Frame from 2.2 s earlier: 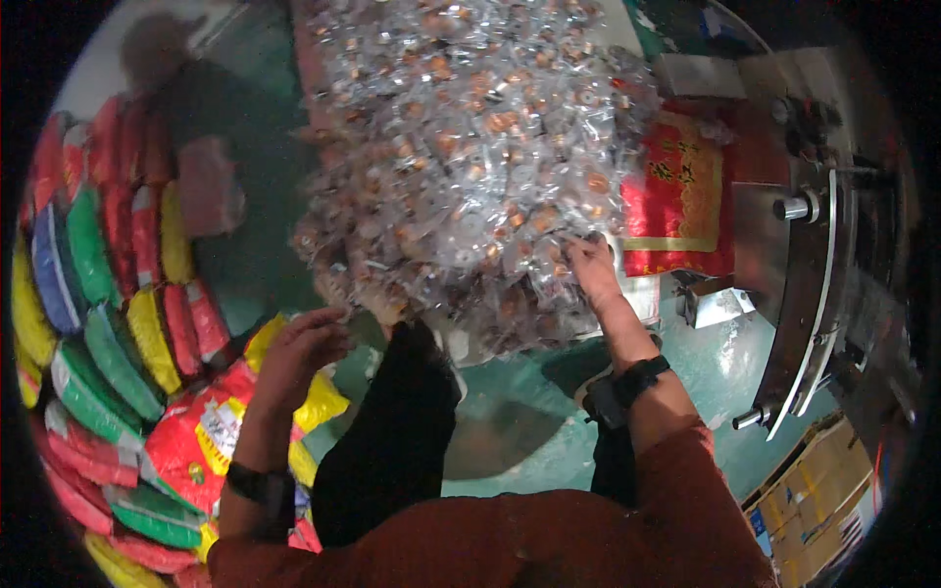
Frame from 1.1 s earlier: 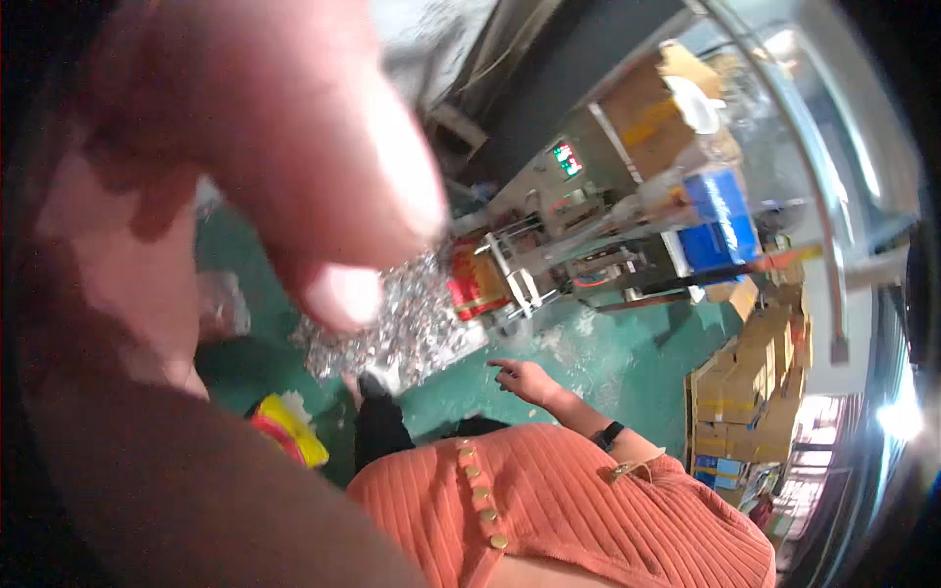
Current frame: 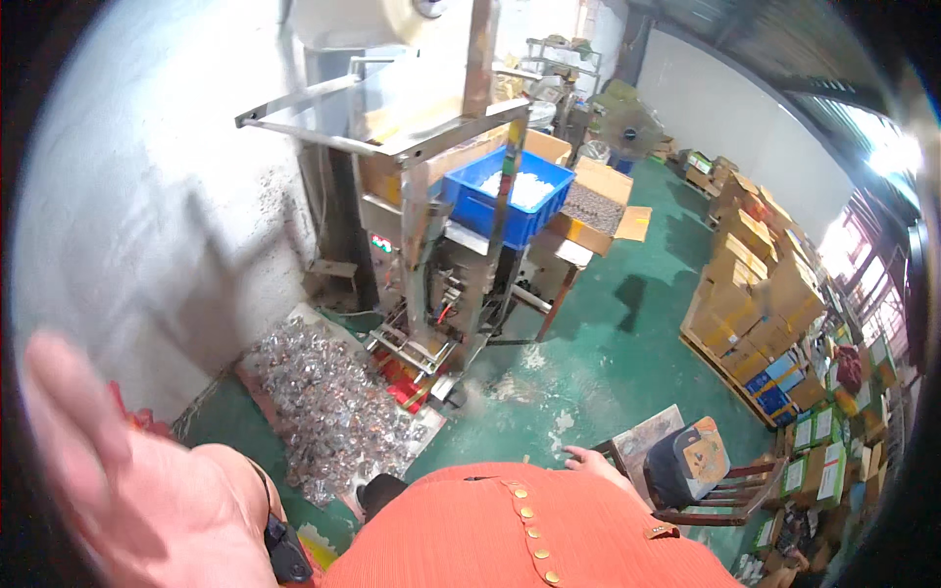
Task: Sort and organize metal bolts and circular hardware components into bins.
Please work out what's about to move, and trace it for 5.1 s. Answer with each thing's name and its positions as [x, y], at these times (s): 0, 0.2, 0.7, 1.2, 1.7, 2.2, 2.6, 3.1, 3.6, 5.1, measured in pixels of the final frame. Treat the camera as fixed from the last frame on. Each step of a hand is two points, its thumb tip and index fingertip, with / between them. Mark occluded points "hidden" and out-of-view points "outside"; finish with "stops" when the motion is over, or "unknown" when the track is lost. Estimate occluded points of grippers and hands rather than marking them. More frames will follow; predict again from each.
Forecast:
right hand: [564, 462]/[561, 448] [569, 464]/[567, 449] [595, 475]/[598, 461] [589, 462]/[592, 452] [610, 417]/[608, 409] [640, 362]/[635, 359] [595, 231]/[589, 226] [498, 195]/[485, 191] [483, 216]/[469, 215] [460, 214]/[465, 210]

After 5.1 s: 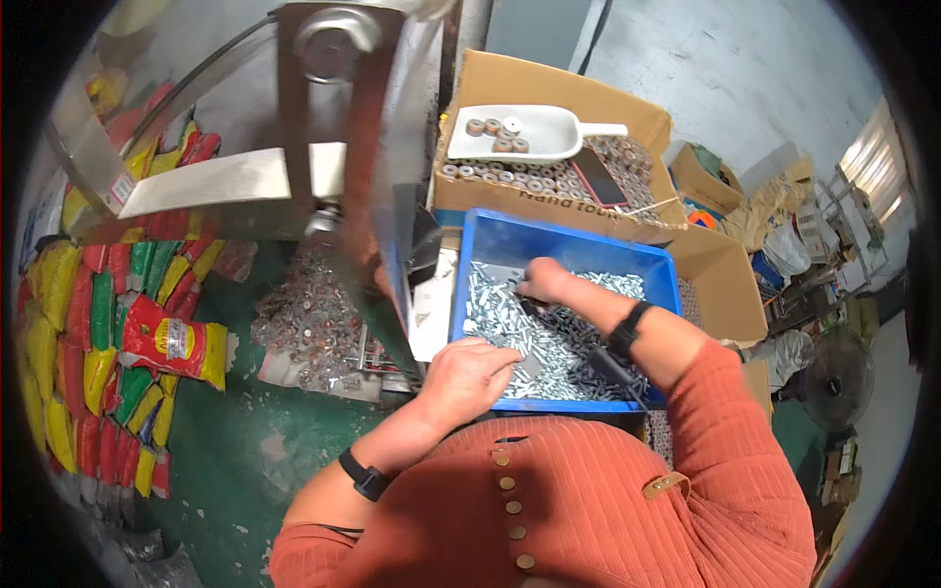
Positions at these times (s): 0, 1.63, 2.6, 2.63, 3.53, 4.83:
handful of brown round spacers: hidden [696, 409] [632, 154] [620, 146] [433, 196] hidden
left hand: [510, 365]/[516, 358] [480, 364]/[486, 356] [500, 374]/[507, 361] [497, 375]/[504, 362] [507, 369]/[513, 360] [490, 361]/[494, 353]
right hand: [514, 289]/[530, 290] [705, 391]/[699, 392] [627, 147]/[618, 135] [621, 134]/[611, 127] [434, 200]/[439, 191] [605, 370]/[591, 361]

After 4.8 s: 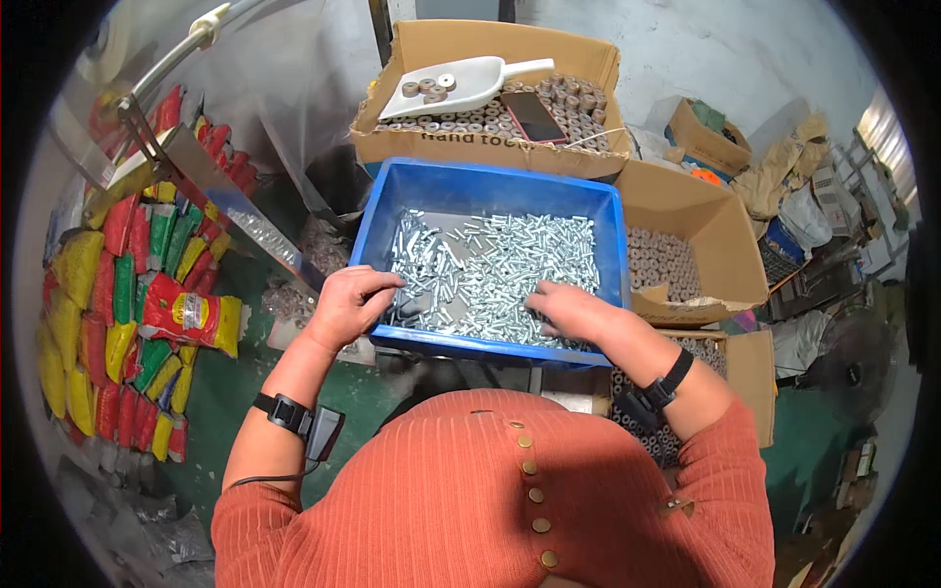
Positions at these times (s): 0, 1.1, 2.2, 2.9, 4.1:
handful of brown round spacers: hidden hidden hidden [670, 397] [580, 93]
left hand: [393, 292]/[399, 285] [407, 298]/[416, 291] [378, 290]/[386, 282] [390, 299]/[397, 290] [404, 308]/[412, 299]
right hand: [551, 321]/[535, 311] [472, 255]/[482, 246] [694, 299]/[686, 295] [673, 386]/[671, 386] [565, 81]/[560, 87]

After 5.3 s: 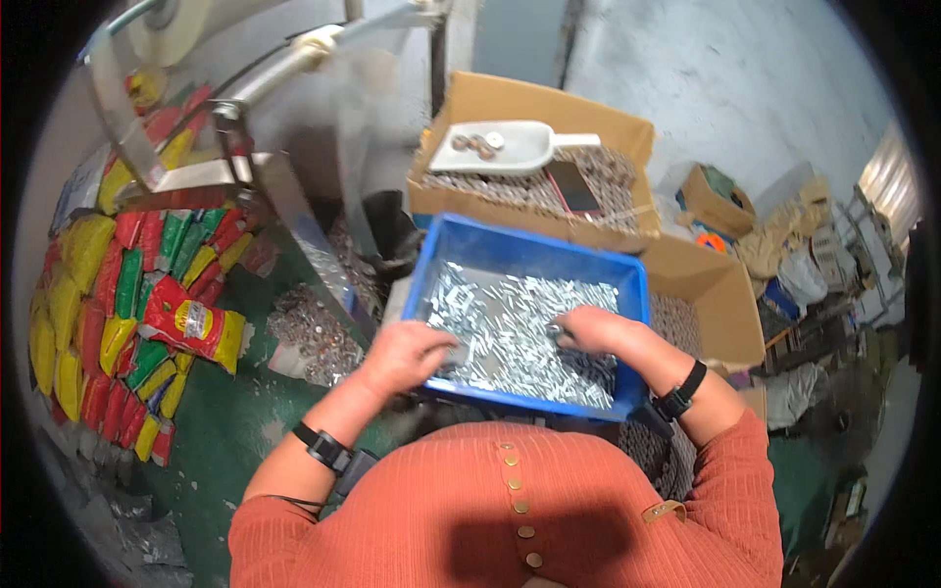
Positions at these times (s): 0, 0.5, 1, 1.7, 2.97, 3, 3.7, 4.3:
handful of brown round spacers: [560, 331] [569, 339] [578, 348] hidden hidden hidden hidden hidden
left hand: [443, 350]/[450, 341] [438, 345]/[445, 338] [444, 347]/[450, 339] [465, 353]/[462, 351] [457, 356]/[462, 350] stops
right hand: [558, 338]/[547, 319] [569, 368]/[563, 366] [568, 326]/[565, 332] [500, 297]/[503, 292] [485, 306]/[487, 304] [487, 303]/[489, 300] [480, 297]/[488, 290] [476, 293]/[488, 288]

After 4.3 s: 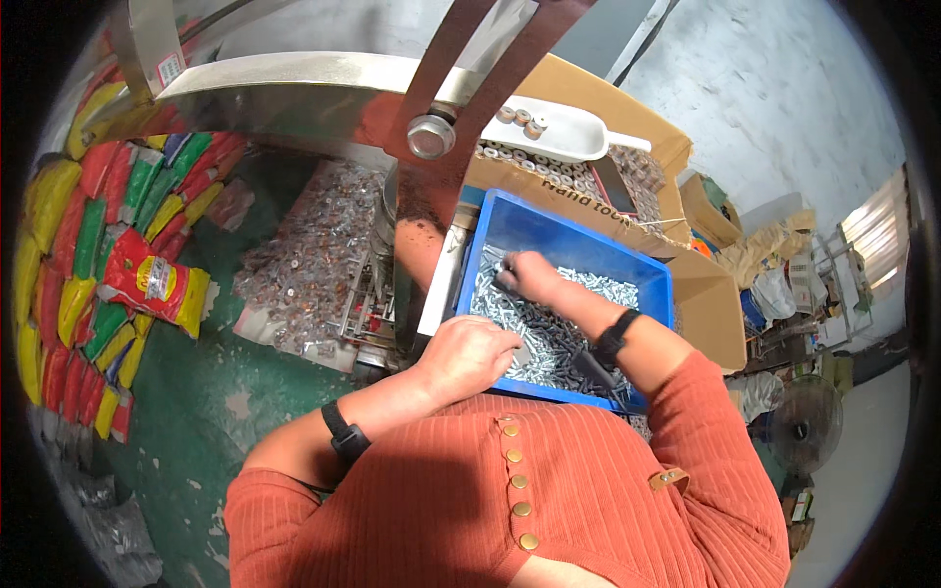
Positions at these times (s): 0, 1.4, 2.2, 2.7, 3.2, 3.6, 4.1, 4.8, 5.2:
handful of brown round spacers: hidden hidden [669, 191] [646, 168] [620, 145] [597, 125] [537, 137] [452, 181] hidden
left hand: [510, 353]/[515, 346] [468, 337]/[477, 330] [494, 351]/[501, 343] [500, 357]/[511, 347] [503, 356]/[512, 348] [500, 357]/[511, 349] [507, 363]/[516, 348] [503, 350]/[508, 343] [487, 341]/[493, 333]
right hand: [499, 277]/[510, 272] [646, 431]/[647, 427] [673, 190]/[669, 184] [650, 186]/[645, 175] [652, 191]/[652, 187] [593, 105]/[589, 114] [544, 137]/[541, 127] [445, 182]/[446, 167] [592, 366]/[582, 344]

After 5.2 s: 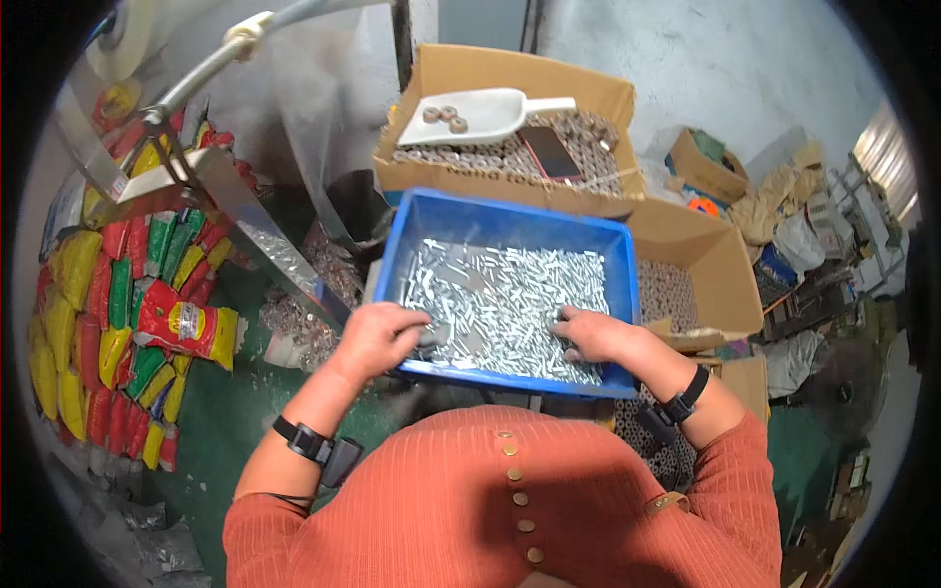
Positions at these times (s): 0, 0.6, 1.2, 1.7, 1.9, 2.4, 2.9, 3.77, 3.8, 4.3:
handful of silver bolts: [559, 326] [544, 340] [569, 328] [488, 255] [465, 244] [392, 209] hidden hidden hidden hidden
left hand: [418, 330]/[424, 321] [415, 329]/[422, 322] [428, 330]/[435, 322] [434, 335]/[442, 329] [435, 337]/[443, 332] [436, 340]/[445, 333] [397, 320]/[405, 313] [416, 331]/[423, 325] [418, 332]/[424, 325] [429, 340]/[436, 330]
right hand: [561, 349]/[549, 327] [555, 344]/[549, 345] [572, 335]/[566, 328] [481, 253]/[495, 254] [479, 269]/[495, 262] [391, 198]/[397, 194] [699, 346]/[692, 344] [716, 293]/[706, 299] [699, 252]/[688, 259] [611, 159]/[611, 158]

